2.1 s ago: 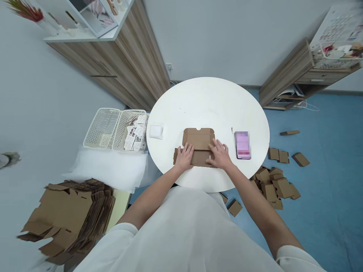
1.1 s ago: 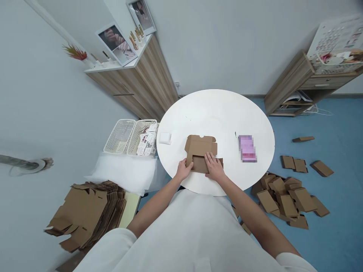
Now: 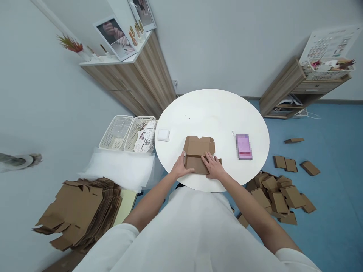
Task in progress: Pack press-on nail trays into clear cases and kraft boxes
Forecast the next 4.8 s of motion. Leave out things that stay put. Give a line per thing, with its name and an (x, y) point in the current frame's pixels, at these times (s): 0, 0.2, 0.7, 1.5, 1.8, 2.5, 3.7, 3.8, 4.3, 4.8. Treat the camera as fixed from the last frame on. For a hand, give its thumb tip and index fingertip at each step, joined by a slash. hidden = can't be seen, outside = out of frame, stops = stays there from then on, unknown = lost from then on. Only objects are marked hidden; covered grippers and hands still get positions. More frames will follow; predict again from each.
brown kraft mailer box: (199, 155) (199, 155) (200, 154) (202, 154) (204, 152) (207, 149) stops
white foam-wrapped packet: (163, 134) (163, 134) (163, 134) (163, 134) (163, 134) (163, 134) (165, 136) (166, 136) (168, 137) (204, 151)
left hand: (193, 170)/(185, 152) (193, 176)/(190, 152) (196, 175)/(190, 152) (200, 171)/(193, 154) (200, 171)/(191, 153) (198, 162)/(196, 154) (164, 140)/(160, 134) (163, 140)/(161, 134) (162, 142)/(162, 135) (197, 157)/(199, 147)
right hand: (207, 176)/(202, 157) (206, 177)/(201, 156) (220, 167)/(224, 158) (216, 164)/(216, 161) (215, 163)/(217, 161) (218, 163)/(218, 160) (168, 134)/(173, 135) (168, 133)/(171, 134) (168, 139)/(172, 135) (208, 157)/(208, 149)

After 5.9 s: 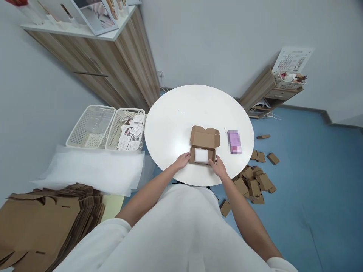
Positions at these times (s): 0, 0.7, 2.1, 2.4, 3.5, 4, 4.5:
brown kraft mailer box: (204, 147) (195, 147) (195, 160) stops
left hand: (190, 157)/(192, 155) (177, 136)/(180, 139) (182, 161)/(180, 156) (186, 171)/(186, 160) (181, 154)/(184, 150) (181, 151)/(181, 150) (182, 155)/(182, 153)
right hand: (211, 161)/(215, 155) (217, 140)/(213, 141) (208, 167)/(211, 160) (204, 172)/(207, 161) (208, 156)/(206, 153) (208, 155)/(206, 154) (206, 158)/(206, 153)

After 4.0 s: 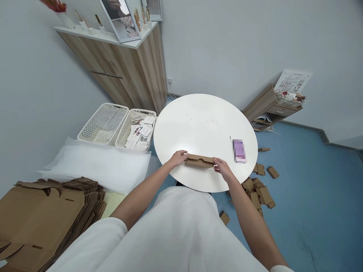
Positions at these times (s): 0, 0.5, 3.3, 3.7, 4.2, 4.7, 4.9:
left hand: (189, 155)/(188, 153) (189, 159)/(189, 156) (260, 198)/(256, 190) (230, 187)/(226, 179) (181, 187)/(180, 184) unknown

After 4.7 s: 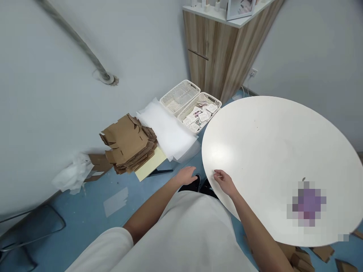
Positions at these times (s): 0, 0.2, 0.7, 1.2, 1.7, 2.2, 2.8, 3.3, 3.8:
white tray of dark press-on nails: hidden hidden hidden (195, 114) (195, 115) (195, 113) (203, 127) (238, 175) (247, 189)
right hand: (215, 176)/(214, 171) (214, 165)/(213, 160) (199, 134)/(200, 131) (198, 119)/(199, 112) (198, 120)/(200, 113) (191, 122)/(196, 114) (200, 133)/(206, 121) (237, 184)/(252, 173) (260, 195)/(256, 189)

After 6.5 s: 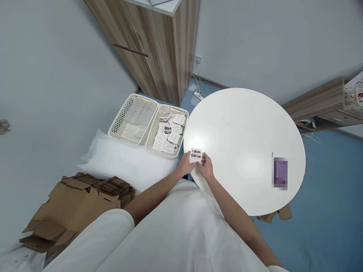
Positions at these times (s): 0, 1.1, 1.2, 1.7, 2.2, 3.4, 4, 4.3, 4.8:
white tray of dark press-on nails: (196, 155) (195, 146) stops
clear plastic case: hidden hidden hidden hidden hidden hidden (139, 135) (134, 133) (138, 153)
left hand: (194, 165)/(191, 152) (193, 155)/(190, 144) (193, 155)/(190, 144) (193, 172)/(192, 163) (170, 188)/(168, 179) (127, 141)/(127, 139) (126, 128)/(139, 132) (116, 130)/(130, 132) (127, 152)/(127, 146)
right hand: (197, 163)/(203, 153) (195, 160)/(201, 149) (196, 163)/(202, 151) (201, 175)/(199, 168) (188, 181)/(186, 174) (146, 135)/(140, 134) (144, 135)/(143, 132) (139, 131)/(136, 126) (144, 150)/(148, 144)

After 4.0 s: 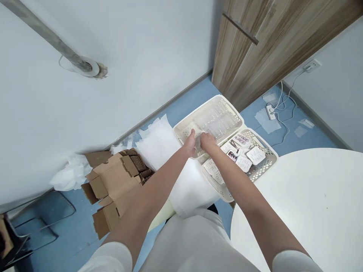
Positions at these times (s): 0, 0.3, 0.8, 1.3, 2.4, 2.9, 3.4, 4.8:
clear plastic case: (198, 141) (196, 138) (202, 184) outside outside outside outside outside
left hand: (192, 130)/(199, 136) (184, 130)/(191, 133) (193, 180)/(192, 164) outside/(241, 268) outside outside outside outside
right hand: (202, 143)/(202, 138) (203, 140)/(201, 131) (213, 190)/(217, 182) outside outside outside outside outside

